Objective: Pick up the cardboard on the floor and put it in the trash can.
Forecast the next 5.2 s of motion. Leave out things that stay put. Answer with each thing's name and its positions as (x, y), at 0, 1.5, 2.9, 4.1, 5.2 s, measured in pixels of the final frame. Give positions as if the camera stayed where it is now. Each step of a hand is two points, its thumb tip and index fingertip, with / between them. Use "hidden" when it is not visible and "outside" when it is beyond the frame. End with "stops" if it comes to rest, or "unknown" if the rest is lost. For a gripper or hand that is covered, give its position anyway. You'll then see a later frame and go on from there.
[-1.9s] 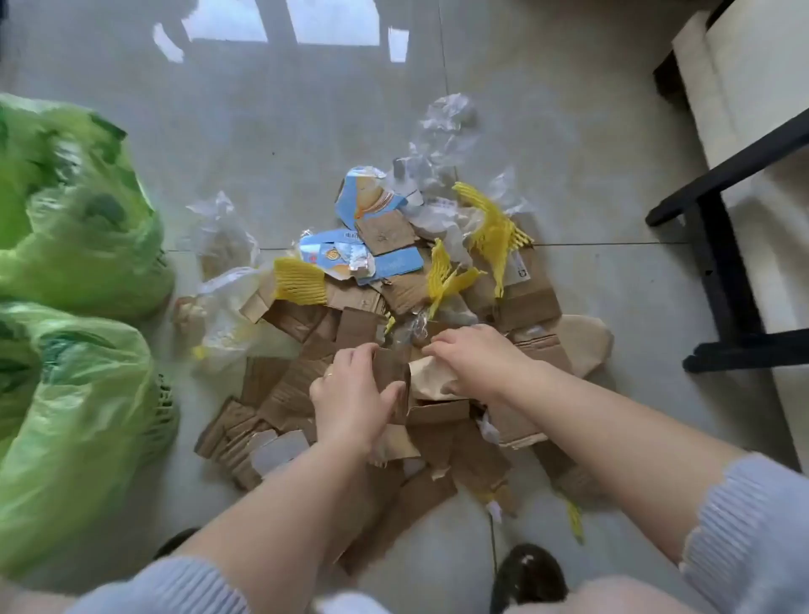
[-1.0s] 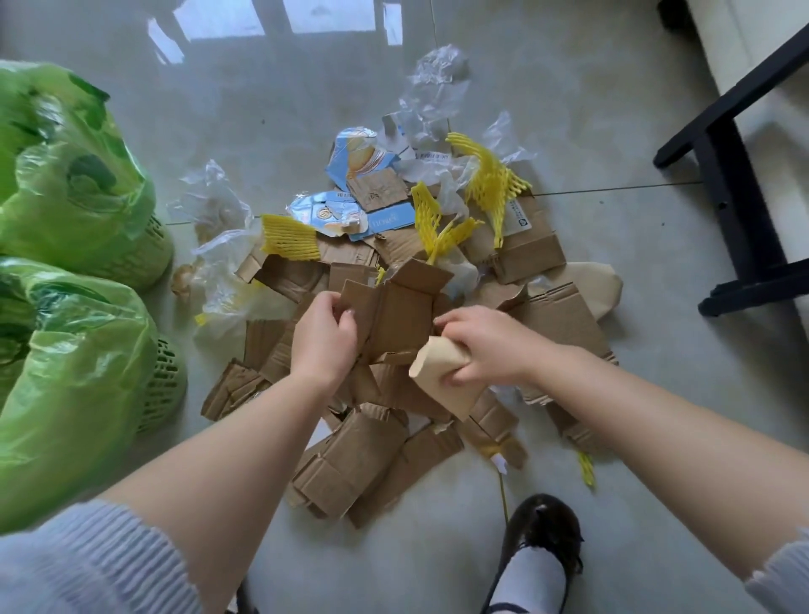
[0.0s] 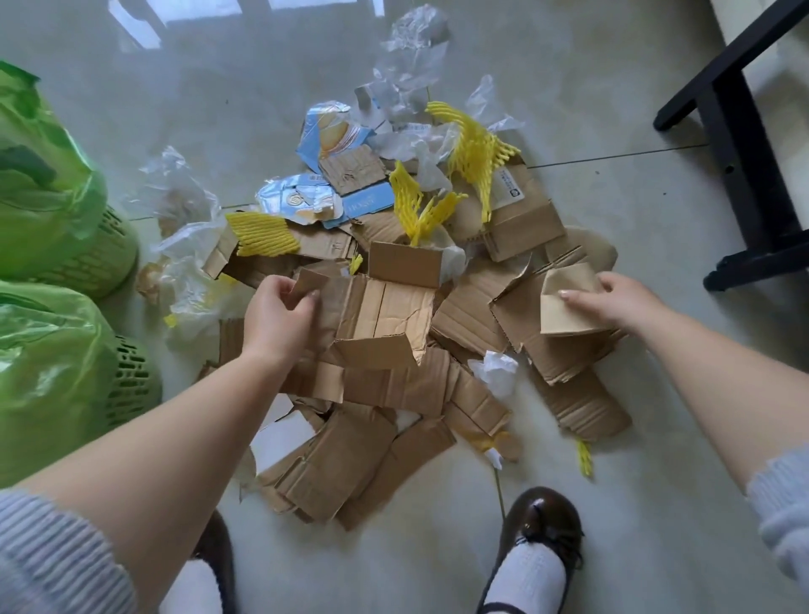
small open cardboard box: (383, 310) (419, 386) outside outside outside
beige paper and brown cardboard bunch: (569, 304) (501, 284) outside outside outside
left hand: (315, 285)/(304, 286) (353, 361)/(343, 365) outside outside outside
right hand: (558, 292)/(573, 293) (517, 278)/(539, 300) outside outside outside

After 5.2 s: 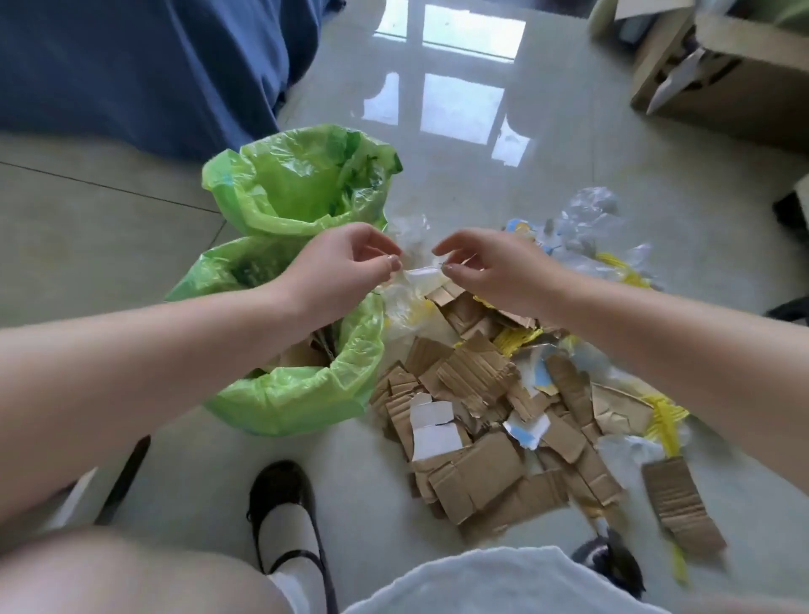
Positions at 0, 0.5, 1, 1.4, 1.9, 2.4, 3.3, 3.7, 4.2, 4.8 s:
folded dark cardboard piece: (458, 306) (458, 306) (458, 306) (461, 298) (469, 303) (458, 270) (383, 216) (185, 202) (202, 256) (298, 309)
bunch of flat torn cardboard sheets: hidden hidden (468, 359) (487, 347) (523, 318) (582, 282) (458, 229) (307, 210) (293, 266) (338, 315)
left hand: (400, 257)/(405, 252) (483, 376)/(470, 356) (474, 311)/(472, 297) (464, 309)/(457, 272) (440, 280)/(444, 262) (418, 246)/(414, 216) (443, 251)/(413, 218) (273, 216)/(232, 201) (217, 278)/(200, 242) (270, 312)/(284, 278)
right hand: (443, 264)/(430, 251) (509, 373)/(509, 349) (479, 358)/(487, 340) (510, 338)/(504, 342) (536, 327)/(528, 324) (653, 266)/(638, 298) (520, 151)/(511, 154) (282, 153)/(308, 130) (332, 227)/(350, 213) (418, 274)/(422, 259)

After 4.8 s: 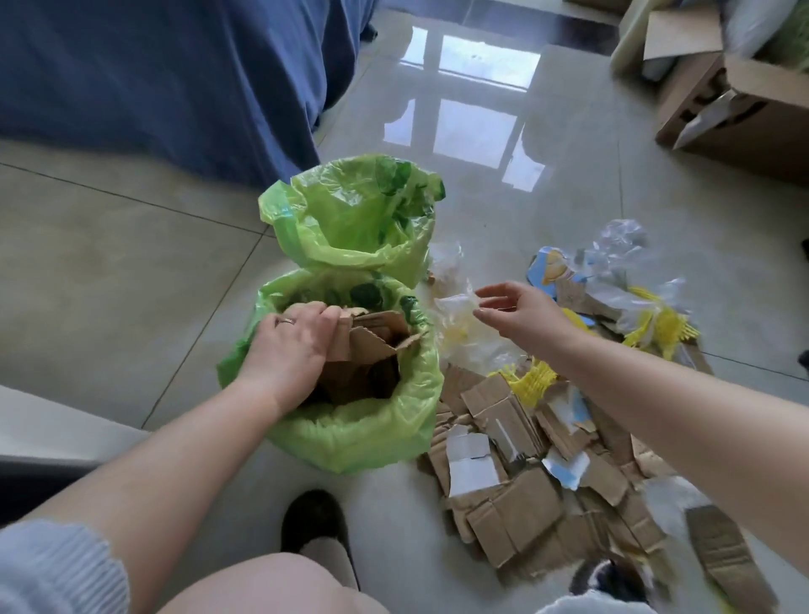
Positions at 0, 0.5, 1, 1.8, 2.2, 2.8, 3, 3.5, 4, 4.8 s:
folded dark cardboard piece: (348, 339) (304, 328) stops
bunch of flat torn cardboard sheets: (377, 342) (351, 324) stops
cardboard stack with white card: (470, 462) (470, 462) (470, 462) (459, 424) (440, 453) (443, 478) (446, 474) (463, 456) (466, 450) (508, 427)
cardboard stack with tape strip: (503, 418) (503, 418) (499, 411) (537, 499) (509, 515) (512, 526) (513, 524) (582, 446) (567, 455) (657, 401)
left hand: (319, 340)/(334, 307) (491, 360)/(511, 286) (462, 460)/(409, 448) (450, 411)/(433, 398) (434, 438)/(419, 415) (439, 453)/(432, 446) (441, 450)/(437, 441) (456, 432)/(457, 424) (460, 429)/(457, 415) (500, 399)/(482, 381)
right hand: (473, 309)/(474, 293) (519, 366)/(516, 353) (504, 417)/(521, 394) (559, 499)/(558, 495) (554, 559)/(536, 522) (531, 534)/(519, 491) (530, 531)/(526, 491) (593, 466)/(595, 459) (577, 452)/(560, 432) (659, 413)/(665, 398)

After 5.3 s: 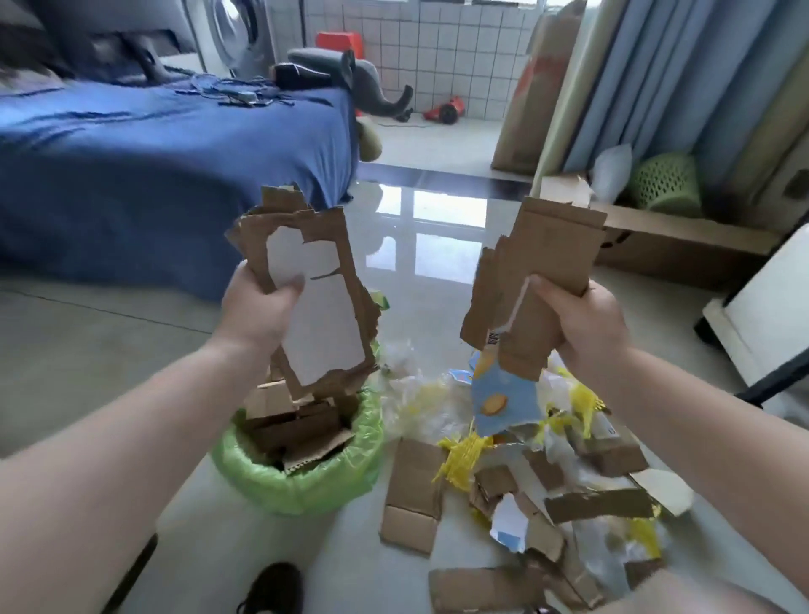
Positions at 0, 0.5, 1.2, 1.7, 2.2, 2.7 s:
cardboard stack with white card: (311, 301) (237, 362) (271, 406) (305, 428) (298, 435) (273, 412)
cardboard stack with tape strip: (533, 289) (338, 298) (305, 336) (263, 354) (254, 384) (292, 369)
left hand: (306, 269)/(298, 255) (233, 346)/(233, 331) (265, 400)/(266, 387) (296, 420)/(295, 406) (279, 419)/(287, 415) (271, 376)/(270, 359)
right hand: (530, 282)/(535, 274) (346, 297)/(348, 291) (316, 348)/(314, 334) (284, 371)/(271, 351) (295, 392)/(290, 384) (327, 363)/(321, 363)

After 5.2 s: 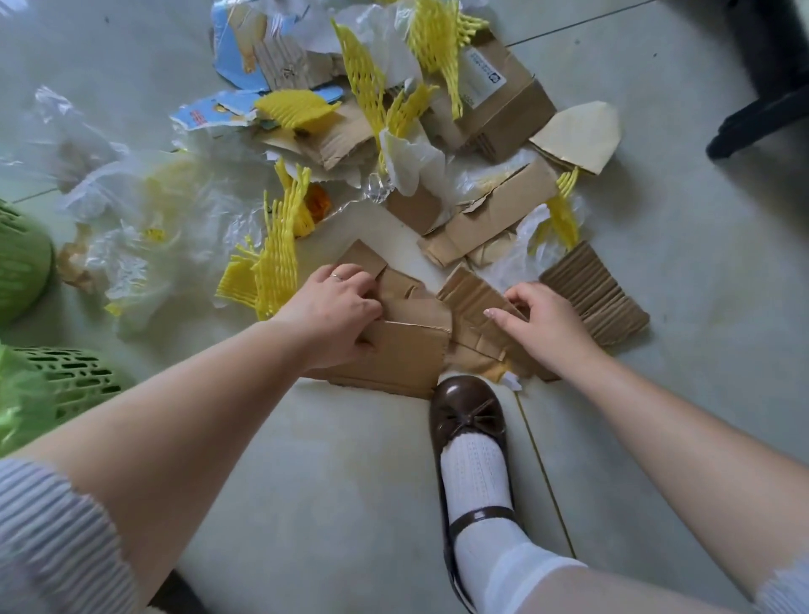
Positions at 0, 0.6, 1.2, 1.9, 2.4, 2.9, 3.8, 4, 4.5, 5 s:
creased rectangular cardboard stack: (386, 348) (366, 361) (344, 293) (441, 338) (484, 351) (501, 359) (499, 360) (474, 337) (245, 219) hidden
corrugated cardboard strips with orange scrap: (487, 323) (475, 326) (674, 284) (609, 310) (606, 310) (603, 310) (603, 306) (624, 288) (685, 137) hidden
left hand: (379, 347)/(386, 309) (353, 373)/(362, 354) (340, 291)/(333, 270) (449, 330)/(443, 305) (476, 352)/(482, 337) (472, 356)/(481, 349) (479, 356)/(486, 348) (482, 336)/(474, 320) (237, 187)/(266, 159) unknown
right hand: (487, 310)/(498, 304) (484, 334)/(480, 314) (666, 281)/(673, 284) (603, 300)/(610, 296) (604, 299)/(611, 298) (601, 299)/(608, 299) (600, 295)/(605, 290) (625, 287)/(632, 290) (668, 114)/(666, 104) unknown

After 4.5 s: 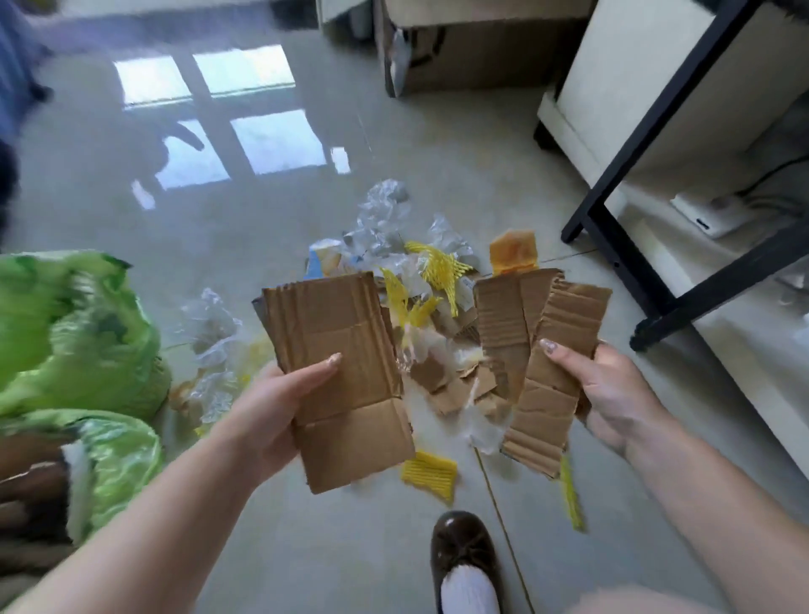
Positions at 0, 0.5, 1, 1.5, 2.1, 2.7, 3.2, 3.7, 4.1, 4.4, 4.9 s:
creased rectangular cardboard stack: (339, 377) outside outside outside outside outside outside hidden hidden hidden hidden
corrugated cardboard strips with orange scrap: (541, 354) outside outside outside outside outside outside outside hidden hidden hidden
left hand: (345, 365)/(355, 351) outside outside outside outside outside outside (247, 476)/(247, 431) (413, 393)/(416, 379) (418, 391)/(424, 373) (401, 379)/(422, 364)
right hand: (543, 340)/(544, 334) (42, 326)/outside outside outside outside outside outside (528, 319)/(497, 311) (518, 376)/(504, 360) (488, 358)/(474, 354) (503, 387)/(484, 369)

